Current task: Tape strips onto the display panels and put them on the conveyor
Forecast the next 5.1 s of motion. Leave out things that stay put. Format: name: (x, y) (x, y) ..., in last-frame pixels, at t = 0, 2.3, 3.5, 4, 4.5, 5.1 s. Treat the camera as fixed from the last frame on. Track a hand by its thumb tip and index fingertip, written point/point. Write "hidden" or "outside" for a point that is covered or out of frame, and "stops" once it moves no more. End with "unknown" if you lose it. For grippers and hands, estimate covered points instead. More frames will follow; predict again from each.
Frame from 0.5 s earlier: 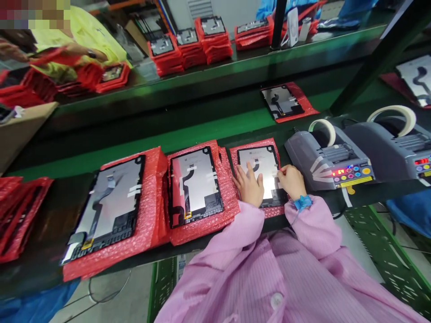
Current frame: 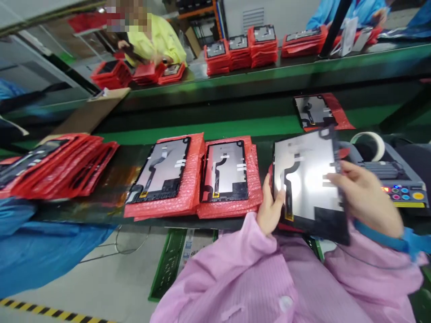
display panel on red bubble wrap: (310, 184) (223, 169) stops
display panel on red bubble wrap: (315, 111) (290, 179) (283, 174) stops
white tape strip: hidden hidden (382, 238) (292, 191) (276, 175) (274, 175)
left hand: (280, 187)/(269, 173) (278, 185)/(276, 182) (275, 195)/(275, 184) (277, 193)/(278, 182) (282, 193)/(281, 181) (283, 194)/(280, 181)
right hand: (319, 175)/(321, 169) (313, 189)/(320, 178) (383, 232)/(375, 235) (299, 183)/(304, 190) (272, 170)/(279, 169) unknown

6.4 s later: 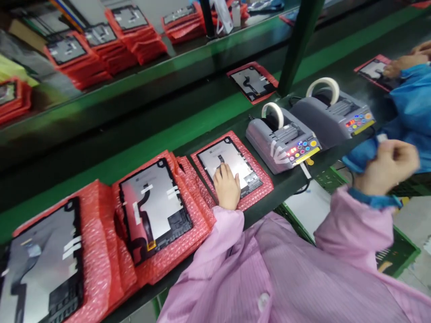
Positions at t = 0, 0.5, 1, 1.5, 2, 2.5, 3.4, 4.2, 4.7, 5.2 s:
display panel on red bubble wrap: (230, 169) (230, 169) (230, 169) (230, 169) (230, 169) (230, 169) (152, 189) (155, 208) stops
display panel on red bubble wrap: (253, 83) (253, 83) (253, 83) (253, 83) (253, 83) (253, 83) (253, 83) (253, 83) (199, 110) (221, 152)
white tape strip: (382, 138) (217, 156) (215, 158) (215, 157) (215, 157) (143, 190) stops
left hand: (237, 174)/(228, 164) (236, 173)/(227, 163) (236, 172)/(227, 163) (236, 172)/(226, 163) (237, 172)/(228, 166) (230, 183)/(217, 174) (100, 274)/(139, 240) (163, 269)/(138, 268) (156, 292)/(126, 294) (197, 193)/(213, 178)
right hand: (379, 139)/(374, 147) (222, 154)/(225, 157) (222, 156)/(224, 159) (222, 156)/(224, 159) (221, 156)/(224, 156) (240, 151)/(243, 147) (155, 156)/(164, 156) (223, 110)/(227, 108) (204, 110)/(206, 106) (233, 156)/(235, 145)

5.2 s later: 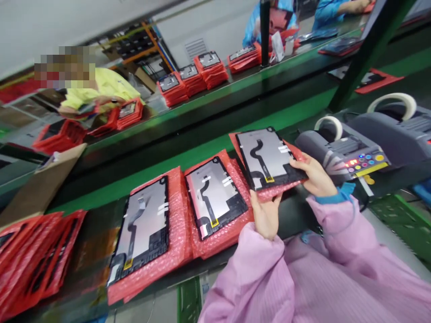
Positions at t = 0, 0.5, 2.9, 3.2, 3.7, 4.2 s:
display panel on red bubble wrap: (268, 159) (282, 176) (271, 179) stops
left hand: (250, 189)/(263, 179) (267, 203)/(265, 199) (268, 199)/(264, 187) (268, 199)/(264, 186) (276, 186)/(267, 175) (278, 184)/(267, 173)
right hand: (286, 161)/(287, 152) (298, 188)/(303, 193) (255, 176)/(259, 174) (256, 175)/(255, 168) (391, 175)/(387, 178) (396, 156)/(384, 168)

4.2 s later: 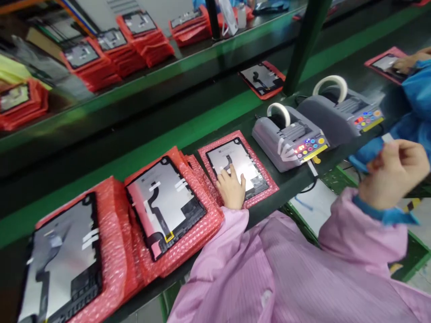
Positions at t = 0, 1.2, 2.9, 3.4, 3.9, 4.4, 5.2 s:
display panel on red bubble wrap: (237, 170) (237, 170) (166, 195) (167, 200) stops
display panel on red bubble wrap: (262, 78) (262, 78) (262, 78) (262, 78) (250, 120) (238, 163) (239, 166)
white tape strip: (387, 138) (226, 157) (157, 182) stops
white tape strip: hidden hidden hidden hidden hidden (313, 169) (235, 186)
left hand: (241, 175)/(230, 165) (242, 172)/(231, 163) (144, 239)/(137, 227) (146, 247)/(146, 234) (149, 247)/(139, 239) (241, 200)/(236, 187) (239, 189)/(236, 182)
right hand: (333, 138)/(326, 150) (229, 157)/(232, 160) (177, 166)/(180, 155) (223, 78)/(223, 88) unknown

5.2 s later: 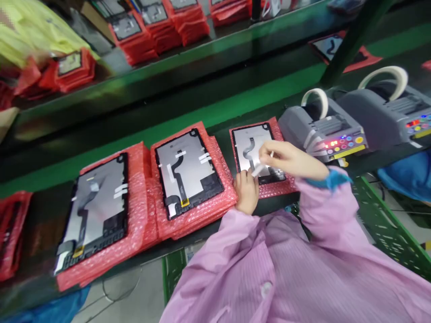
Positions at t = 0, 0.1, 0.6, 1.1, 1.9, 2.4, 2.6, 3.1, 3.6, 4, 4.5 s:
white tape strip: (258, 170) (248, 159) (245, 155) (245, 158) hidden hidden hidden hidden hidden hidden hidden
white tape strip: hidden hidden hidden hidden (426, 132) (297, 144) (268, 147) (253, 140) (254, 144) hidden hidden
left hand: (254, 178)/(252, 171) (253, 174)/(251, 169) (251, 172)/(251, 167) (252, 170)/(247, 162) (257, 160)/(251, 150) (260, 157)/(253, 147) (259, 156)/(253, 147) (259, 156)/(253, 147) (259, 154)/(249, 143) (247, 168)/(236, 157) (248, 176)/(241, 161)
right hand: (261, 161)/(269, 166) (244, 154)/(254, 154) (243, 156)/(247, 149) (244, 157)/(245, 151) (326, 154)/(324, 159) unknown

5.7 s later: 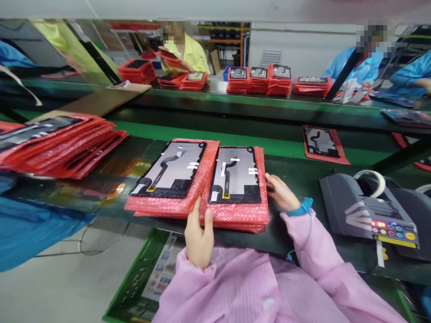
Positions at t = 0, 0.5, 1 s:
stack of panels in red bubble wrap: (236, 195) (233, 193) (242, 189)
left hand: (208, 209)/(202, 196) (204, 210)/(192, 207) (213, 211)/(209, 207)

